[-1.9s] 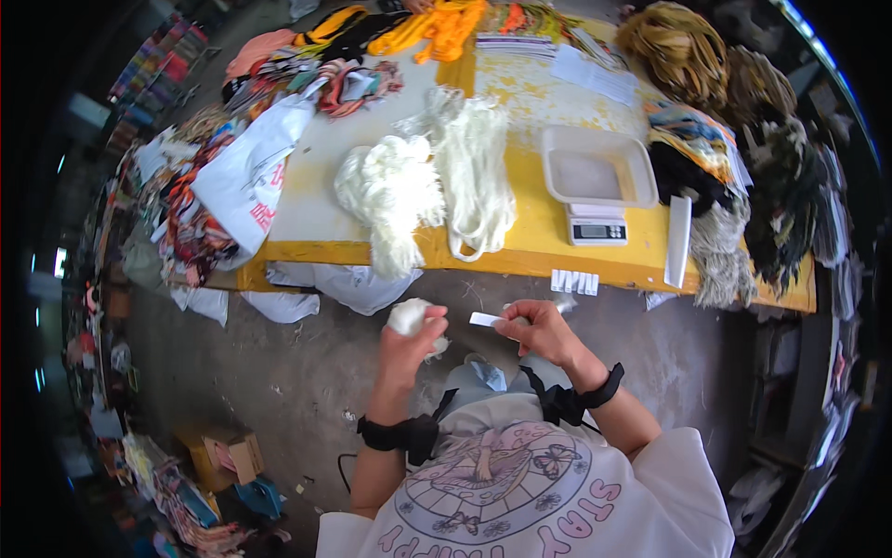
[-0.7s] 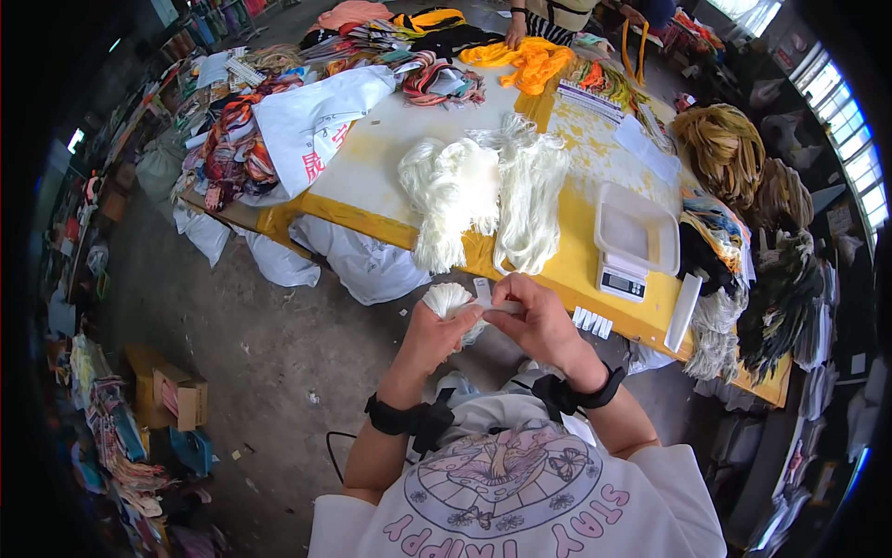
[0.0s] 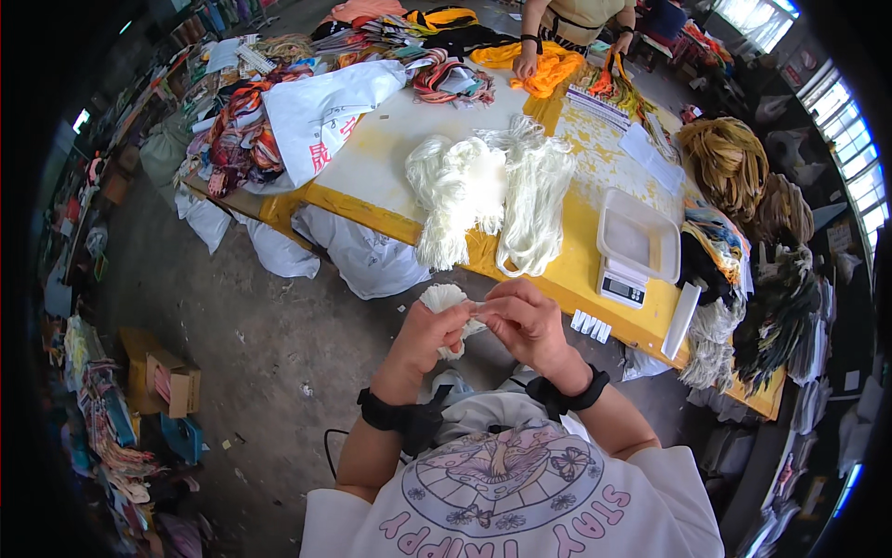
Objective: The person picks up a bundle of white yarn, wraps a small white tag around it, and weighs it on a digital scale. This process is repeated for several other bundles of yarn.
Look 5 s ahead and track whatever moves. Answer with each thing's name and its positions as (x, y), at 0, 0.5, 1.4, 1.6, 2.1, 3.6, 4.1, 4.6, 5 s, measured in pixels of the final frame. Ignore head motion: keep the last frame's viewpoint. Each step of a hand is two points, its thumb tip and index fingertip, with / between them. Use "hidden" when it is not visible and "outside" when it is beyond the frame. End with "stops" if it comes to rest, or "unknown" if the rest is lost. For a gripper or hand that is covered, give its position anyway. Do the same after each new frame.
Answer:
white yarn bundle: (442, 299) (429, 305) (428, 324) (430, 321) (432, 306) (498, 288) (412, 385) (405, 428) (427, 396)
white yarn skein: (474, 328) (486, 335) (517, 221) (517, 221) (517, 221) hidden hidden hidden hidden
white yarn skein: hidden hidden hidden (465, 291) (479, 292) (558, 269) (668, 219) (755, 177) (650, 244)
left hand: (468, 303)/(469, 313) (455, 308)/(460, 305) (412, 294)/(448, 286) (425, 291)/(462, 288) (444, 291)/(463, 289) (479, 271)/(487, 282) (395, 403)/(399, 406) (379, 415)/(388, 412) (388, 398)/(394, 388)
right hand: (488, 321)/(490, 310) (506, 277)/(498, 283) (454, 310)/(448, 310) (452, 318)/(448, 314) (471, 298)/(461, 295) (611, 248)/(594, 251) unknown

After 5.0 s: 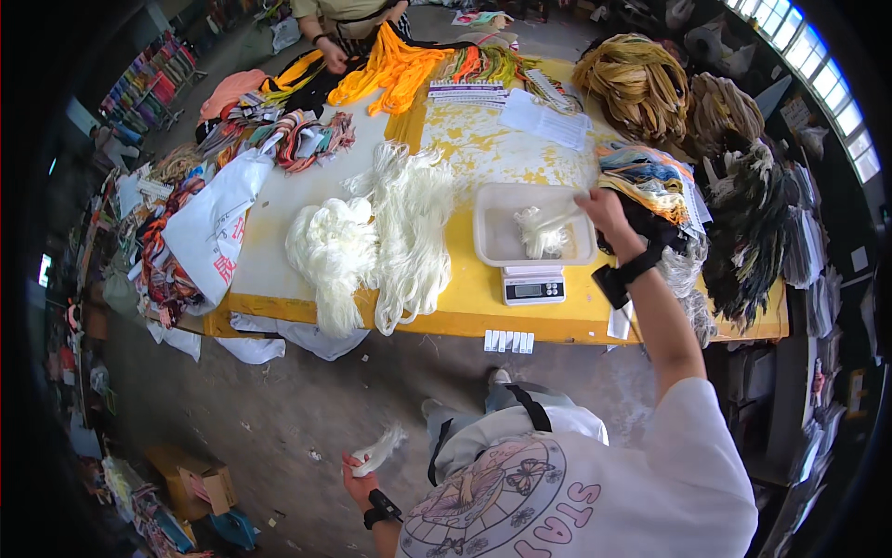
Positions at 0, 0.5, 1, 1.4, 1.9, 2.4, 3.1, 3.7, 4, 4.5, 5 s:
white yarn bundle: (376, 452) (391, 384) (407, 382) (407, 381) (340, 377) (304, 381) (257, 404) (283, 392) (279, 396) (297, 397) (289, 404)
white yarn skein: (544, 229) (542, 238) (542, 238) (549, 236) (430, 325) (348, 353) (517, 361) (341, 414) (320, 426) (315, 433) (312, 429)
small white tag: (489, 340) (489, 340) (489, 340) (489, 340) (489, 340) (489, 340) (489, 340) (296, 387) (282, 395) (282, 409) (286, 420)
left hand: (343, 464)/(345, 454) (330, 413)/(334, 394) (333, 394)/(340, 370) (337, 396)/(346, 386) (346, 363)/(362, 352) (319, 365)/(332, 361) (209, 397)/(214, 398) (300, 383)/(305, 384) (288, 386)/(304, 383) (315, 404)/(321, 401) (309, 407)/(308, 400)
right hand: (577, 199)/(584, 205) (615, 255)/(594, 269) (608, 255)/(592, 267) (606, 245)/(607, 252) (369, 374)/(362, 369) (342, 365)/(341, 368) (489, 345)/(489, 351) (329, 388)/(330, 369) (308, 388)/(310, 389) (319, 405)/(322, 391) (323, 410)/(316, 402)

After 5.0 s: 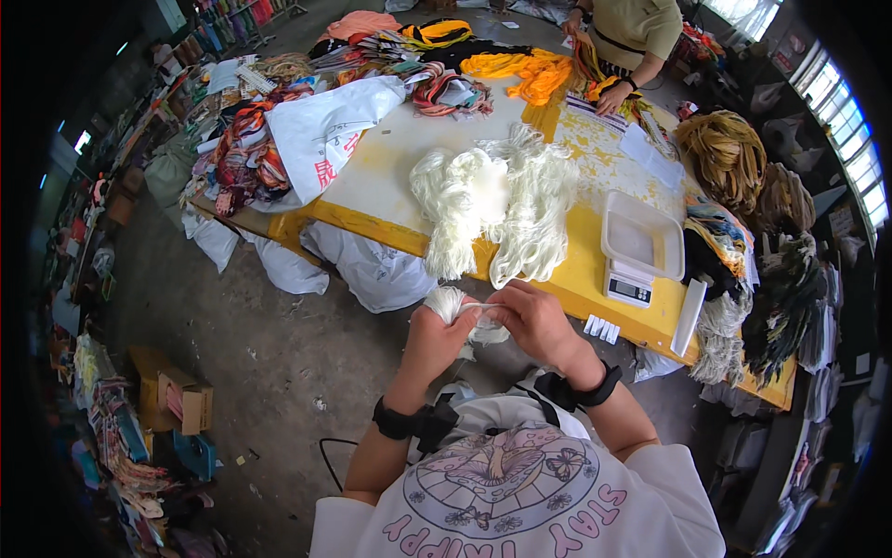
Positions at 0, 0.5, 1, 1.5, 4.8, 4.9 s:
white yarn bundle: (445, 303) (438, 304) (403, 336) (390, 323) (366, 432) (381, 479)
white yarn skein: (488, 331) (478, 327) (512, 253) (523, 218) hidden hidden
white yarn skein: hidden hidden hidden hidden (672, 196) (657, 235)
left hand: (475, 310)/(471, 305) (468, 314)/(467, 309) (373, 306)/(394, 309) (355, 280)/(389, 273) (313, 456)/(322, 460) (344, 515)/(350, 518)
right hand: (496, 316)/(495, 304) (482, 313)/(484, 301) (551, 144)/(548, 145) (466, 284)/(461, 274) (787, 80)/(781, 86) (764, 147)/(754, 154)

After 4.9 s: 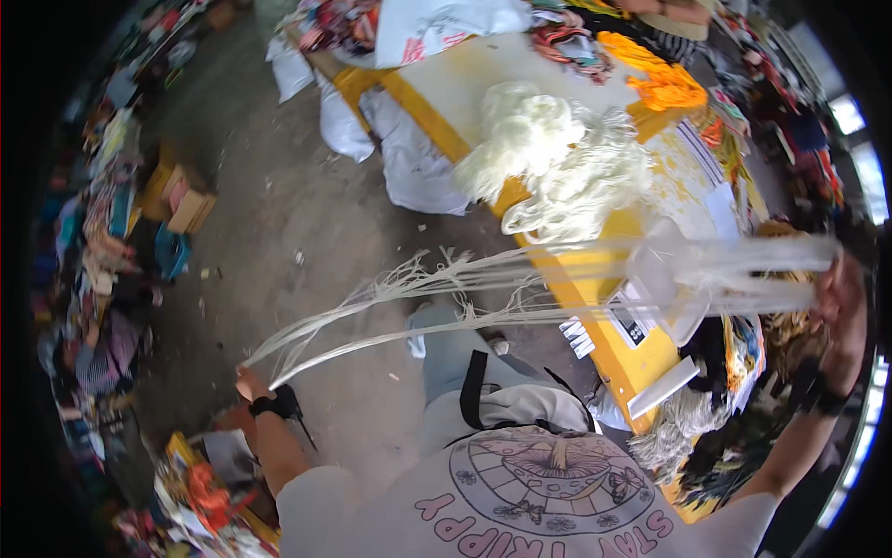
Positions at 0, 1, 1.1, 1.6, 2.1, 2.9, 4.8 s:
white yarn bundle: (300, 349) (393, 393) (359, 398) (340, 375) (414, 322) (529, 274) (368, 263)
white yarn skein: (683, 276) hidden hidden (817, 253) (707, 265) (652, 287) hidden
left hand: (248, 362)/(253, 368) (385, 406)/(380, 401) (351, 413)/(343, 409) (321, 352)/(328, 363) (349, 298)/(365, 299) (467, 208)/(492, 223) (349, 245)/(353, 253)

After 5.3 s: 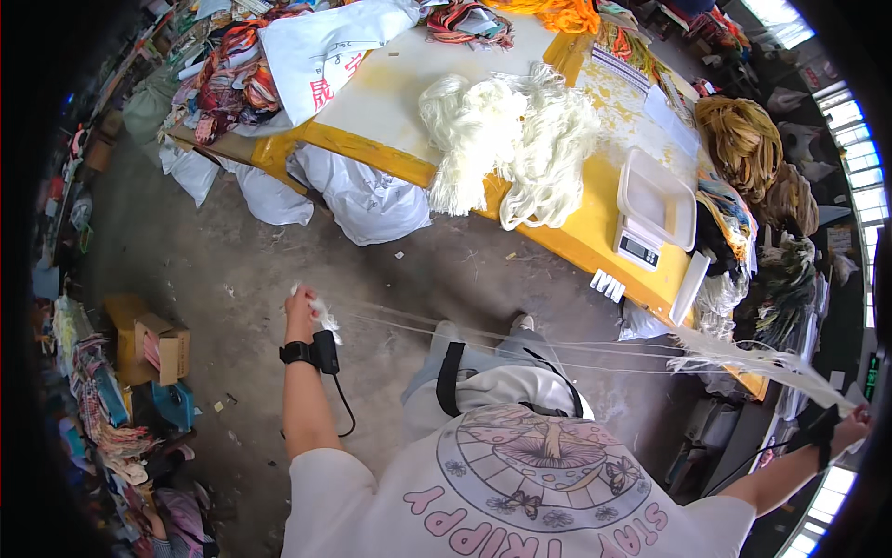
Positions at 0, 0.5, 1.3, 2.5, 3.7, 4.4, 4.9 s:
white yarn bundle: (322, 314) (424, 241) (451, 248) (298, 338) (409, 298) (261, 338) (341, 301)
white yarn skein: (760, 365) (559, 317) (498, 256) (589, 247) (531, 248) (541, 250) (523, 262)
left hand: (306, 286)/(313, 292) (441, 236)/(442, 247) (479, 236)/(477, 240) (249, 346)/(252, 349) (376, 304)/(387, 322) (183, 335)/(182, 335) (415, 288)/(434, 297)
right hand: (854, 411)/(859, 408) (581, 301)/(576, 291) (494, 266)/(491, 259) (631, 202)/(616, 208) (603, 193)/(585, 191) (587, 216)/(576, 216) (531, 257)/(524, 218)

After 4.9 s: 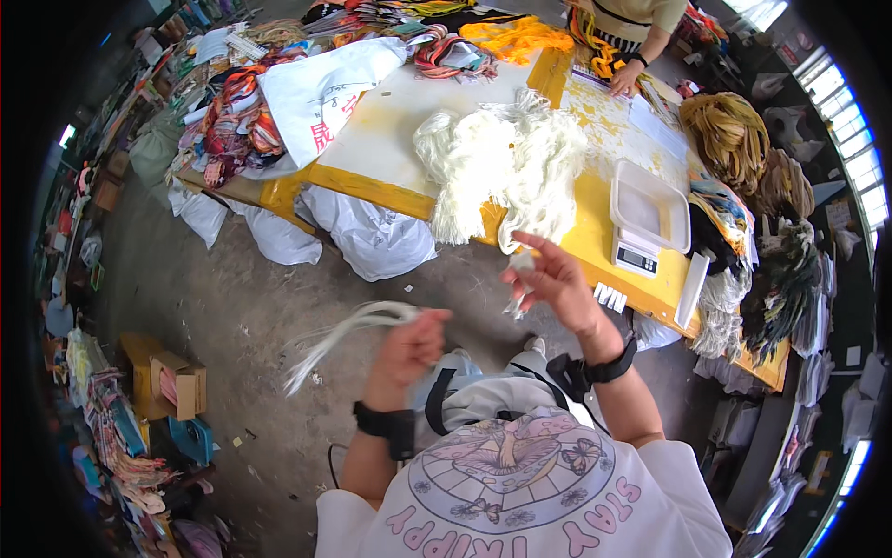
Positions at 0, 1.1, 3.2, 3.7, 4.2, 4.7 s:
white yarn bundle: (355, 325) (446, 294) (394, 437) (501, 308) (579, 274) (595, 289)
white yarn skein: (520, 279) (498, 285) (773, 141) (647, 221) stops
left hand: (423, 310)/(440, 318) (474, 283)/(480, 288) (389, 421)/(392, 428) (442, 333)/(460, 324) (524, 261)/(551, 251) (547, 273)/(571, 266)
right hand: (524, 273)/(516, 238) (496, 291)/(498, 263) unknown

